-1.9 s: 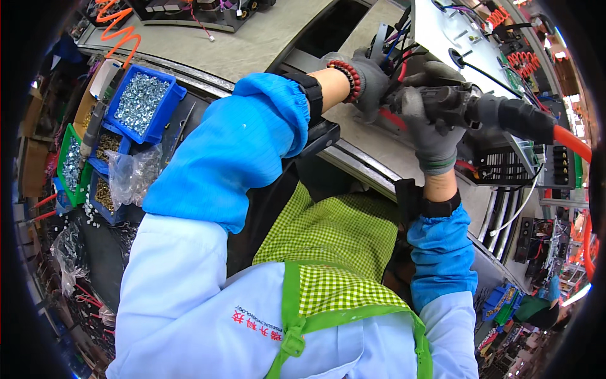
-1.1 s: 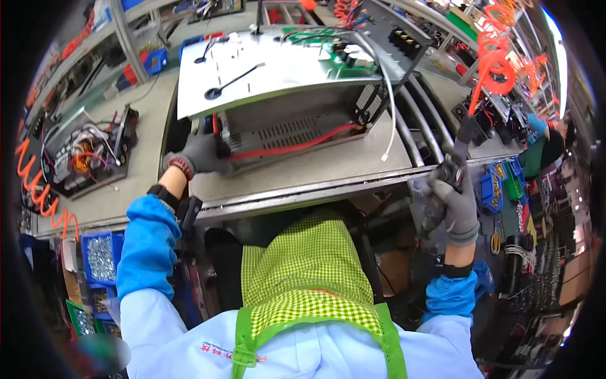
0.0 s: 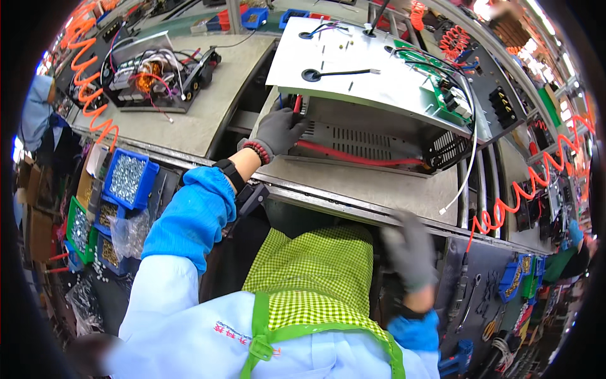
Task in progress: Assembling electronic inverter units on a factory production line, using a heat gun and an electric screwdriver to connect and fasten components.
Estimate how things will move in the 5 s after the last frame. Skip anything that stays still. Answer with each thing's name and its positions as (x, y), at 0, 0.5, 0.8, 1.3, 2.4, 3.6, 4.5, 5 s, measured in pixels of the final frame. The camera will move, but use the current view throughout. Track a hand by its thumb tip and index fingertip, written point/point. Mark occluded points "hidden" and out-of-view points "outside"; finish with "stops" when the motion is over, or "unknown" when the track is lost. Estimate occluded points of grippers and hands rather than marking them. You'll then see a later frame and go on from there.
short red hose: (358, 158) (345, 158) hidden hidden (361, 139) hidden (370, 132) (408, 169)
left hand: (302, 127)/(300, 123) (293, 130)/(297, 119) (291, 130)/(297, 119) (305, 128)/(308, 117) (171, 207)/(162, 195) (145, 215)/(143, 210) (242, 126)/(258, 116) (329, 149)/(337, 144)
right hand: (386, 234)/(398, 213) (299, 150)/(304, 152) (295, 151)/(300, 152) (318, 145)/(314, 142) (348, 155)/(339, 150) (258, 104)/(255, 97) (362, 140)/(354, 129) (354, 167)/(355, 161)

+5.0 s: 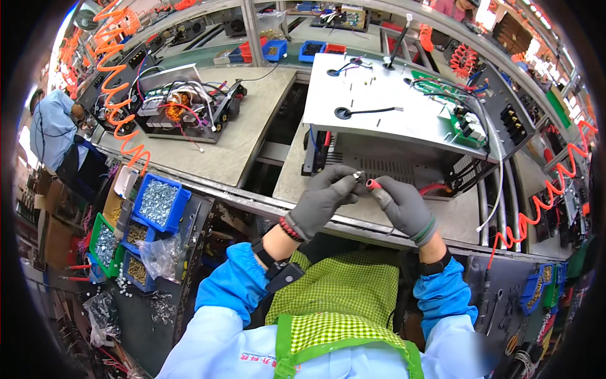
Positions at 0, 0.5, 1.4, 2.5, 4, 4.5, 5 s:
dark grey pneumatic screwdriver: (484, 305) (484, 305) hidden hidden (480, 307) (406, 251) (382, 249)
short red hose: (423, 190) (412, 197) (407, 205) (405, 187) (413, 193) stops
small metal hose clamp: (359, 175) (355, 182) (353, 205) hidden hidden hidden hidden
left hand: (350, 178)/(357, 173) (348, 175)/(354, 177) (356, 213)/(350, 208) (346, 160)/(342, 158) (356, 177)/(356, 174) (364, 176)/(361, 172) (362, 174)/(360, 170)
right hand: (373, 194)/(373, 188) (361, 197)/(366, 193) (353, 214)/(358, 205) (349, 183)/(357, 180) (483, 313)/(476, 306) (398, 273)/(404, 266) (374, 264)/(379, 262)

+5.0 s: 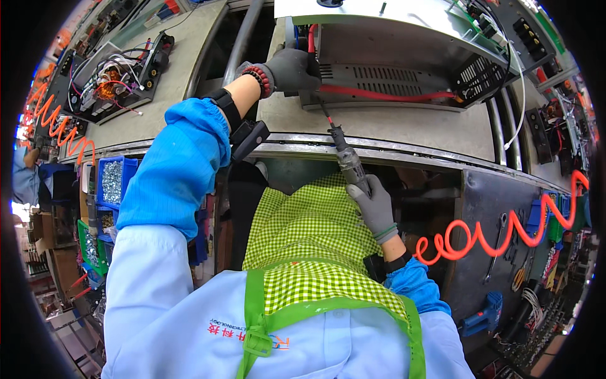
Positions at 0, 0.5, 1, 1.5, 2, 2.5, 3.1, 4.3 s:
dark grey pneumatic screwdriver: (352, 171) (348, 168) (345, 173) (333, 178) (332, 176) (333, 178) (349, 178) (411, 143)
short red hose: (383, 97) (386, 96) (386, 96) (388, 98) (387, 96) (389, 97) (394, 98) (420, 106)
left hand: (316, 82)/(315, 78) (317, 83)/(316, 79) (316, 81)/(314, 77) (320, 82)/(316, 78) (315, 80)/(312, 77) (317, 81)/(315, 80) (313, 102)/(317, 86) (360, 102)/(356, 91)
right hand: (350, 189)/(359, 185) (345, 186)/(353, 183) (349, 181)/(344, 186) (343, 179)/(318, 195) (338, 178)/(321, 192) (340, 175)/(322, 191) (358, 168)/(348, 194) (384, 157)/(429, 162)

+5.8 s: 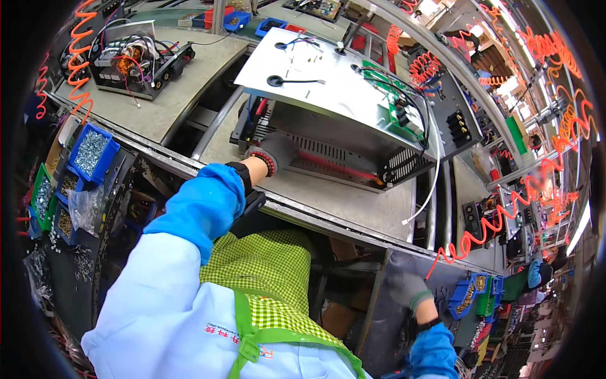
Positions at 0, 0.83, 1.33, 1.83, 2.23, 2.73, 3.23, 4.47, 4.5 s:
metal chassis with white panel: (341, 118) (321, 106) (318, 105) (254, 115) stops
short red hose: (331, 165) (297, 172) hidden hidden hidden hidden hidden hidden hidden
left hand: (294, 159)/(292, 155) (228, 136)/(221, 119) (256, 82)/(241, 92) (155, 176)/(147, 182) (136, 352)/(142, 355) outside outside outside outside
right hand: (393, 291)/(390, 284) (406, 174)/(407, 167) (411, 136)/(407, 136) (346, 32)/(348, 31) (180, 28)/(176, 20) unknown

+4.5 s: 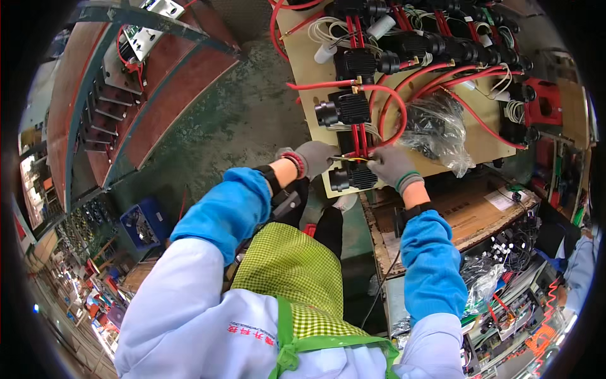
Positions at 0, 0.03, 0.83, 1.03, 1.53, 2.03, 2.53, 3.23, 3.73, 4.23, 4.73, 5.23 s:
black compressor with red hose and white wires: (356, 140) (356, 140) (356, 140) (356, 140) (356, 140) (356, 140) (349, 139) (337, 313) (382, 338) (414, 333) (413, 307) (427, 321)
left hand: (330, 159)/(334, 154) (330, 159)/(334, 155) (336, 167)/(342, 157) (345, 163)/(348, 153) (304, 165)/(303, 164) (291, 226)/(289, 220) (361, 143)/(363, 141) (328, 301)/(335, 289) (379, 317)/(385, 306) (409, 301)/(409, 287) (402, 261)/(402, 253) (430, 286)/(433, 279)
right hand: (371, 164)/(374, 157) (372, 166)/(376, 160) (388, 151)/(389, 150) (399, 136)/(393, 139) (440, 128)/(448, 128) (327, 166)/(319, 167) (315, 196)/(315, 198) (305, 360)/(304, 352) outside/(320, 377) outside (440, 357)/(447, 355) (433, 334)/(448, 336)

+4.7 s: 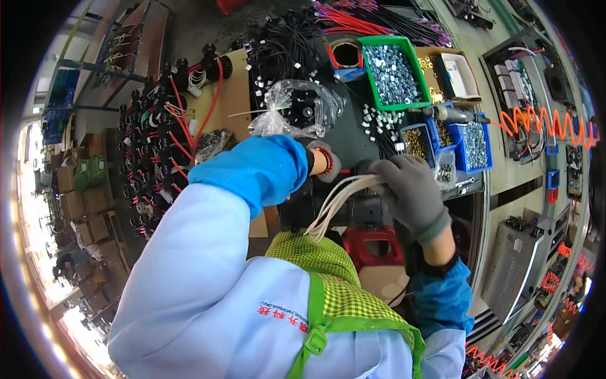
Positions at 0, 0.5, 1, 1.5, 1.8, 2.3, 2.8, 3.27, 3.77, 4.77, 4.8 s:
black compressor with red hose and white wires: (336, 197) (319, 199) (332, 190) (336, 191) (332, 190) (335, 197) stops
silver pneumatic screwdriver: (453, 115) (453, 115) (453, 115) (453, 115) (453, 115) (453, 115) (452, 109) (484, 138) (389, 269) (375, 270) (376, 270)
small black mounting foot: hidden hidden hidden hidden hidden hidden hidden (283, 110) (343, 207) (370, 218) (370, 219)
left hand: (329, 180)/(331, 174) (332, 164)/(333, 155) (285, 186)/(293, 182) (293, 184)/(290, 183) (290, 185)/(285, 184) (306, 113)/(306, 95) (313, 112)/(310, 87) (274, 109)/(272, 97) (336, 196)/(345, 197) (377, 223)/(377, 228) (376, 223)/(376, 229)
right hand: (376, 185)/(378, 171) (388, 167)/(396, 139) (371, 202)/(379, 181) (373, 188)/(376, 180) (370, 188)/(374, 184) (459, 149)/(463, 133) (462, 121)/(451, 97) (485, 162)/(487, 141) (384, 297)/(392, 277) (368, 292)/(376, 282) (368, 291)/(376, 282)

